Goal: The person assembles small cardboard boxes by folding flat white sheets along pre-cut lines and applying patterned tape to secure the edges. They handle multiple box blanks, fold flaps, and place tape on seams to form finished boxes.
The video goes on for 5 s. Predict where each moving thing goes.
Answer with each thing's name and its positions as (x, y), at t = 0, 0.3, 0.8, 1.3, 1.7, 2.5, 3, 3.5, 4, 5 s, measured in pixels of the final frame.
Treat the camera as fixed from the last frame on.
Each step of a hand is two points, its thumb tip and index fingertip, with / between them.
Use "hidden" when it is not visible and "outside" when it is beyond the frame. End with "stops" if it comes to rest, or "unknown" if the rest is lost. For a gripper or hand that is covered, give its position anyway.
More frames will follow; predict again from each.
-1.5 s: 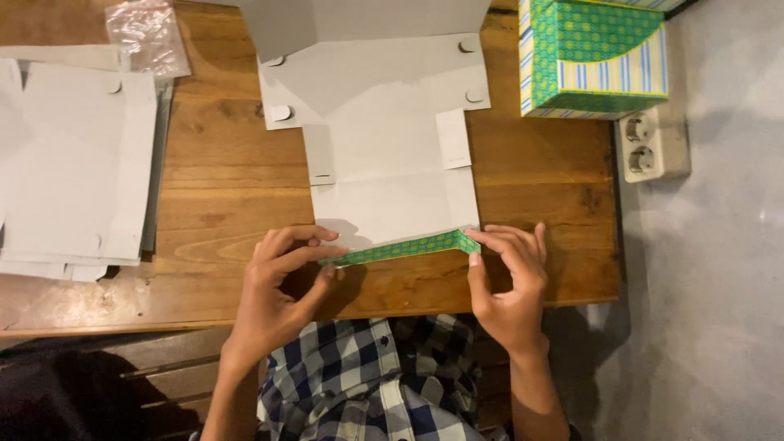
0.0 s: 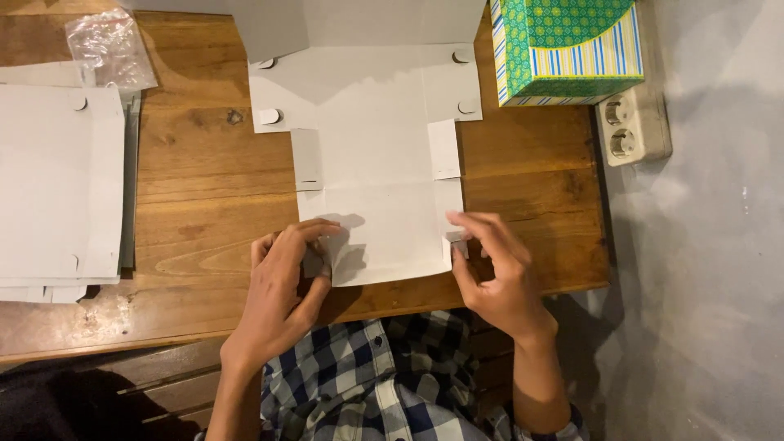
left hand: (318, 276)/(338, 240) (329, 272)/(346, 260) (358, 304)/(350, 313) (430, 303)/(428, 246) (430, 293)/(423, 219) (427, 288)/(426, 220) (430, 258)/(421, 222) (431, 254)/(420, 218) (430, 254)/(417, 220) (431, 255)/(416, 223)
right hand: (456, 250)/(447, 220) (458, 241)/(427, 241) (467, 291)/(459, 288) (456, 277)/(478, 233) (457, 275)/(467, 227) (425, 276)/(420, 240) (447, 260)/(462, 262) (442, 228)/(464, 227) (436, 188)/(461, 185) (441, 242)/(466, 235)

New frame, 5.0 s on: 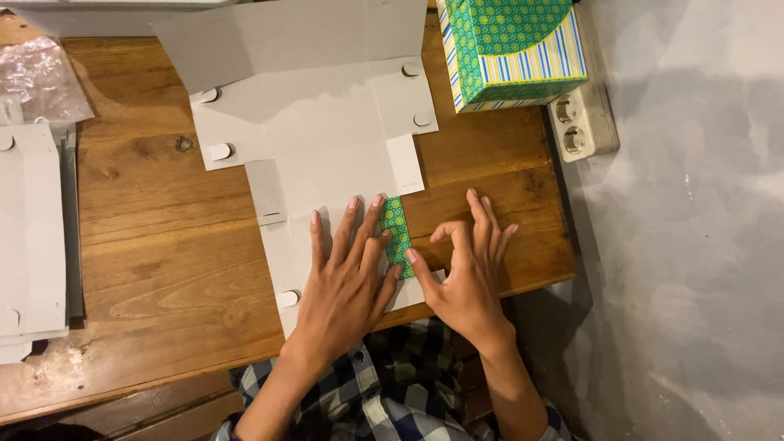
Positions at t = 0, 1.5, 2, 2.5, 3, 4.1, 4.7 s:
left hand: (402, 267)/(385, 237) (384, 275)/(383, 256) (335, 311)/(267, 264) (306, 309)/(301, 263) (301, 297)/(279, 260) (303, 283)/(277, 233) (287, 229)/(248, 183)
right hand: (411, 253)/(435, 244) (394, 205)/(417, 190) (365, 253)/(369, 230) (371, 291)/(320, 253) (369, 293)/(322, 252) (314, 287)/(299, 231) (315, 286)/(299, 231)

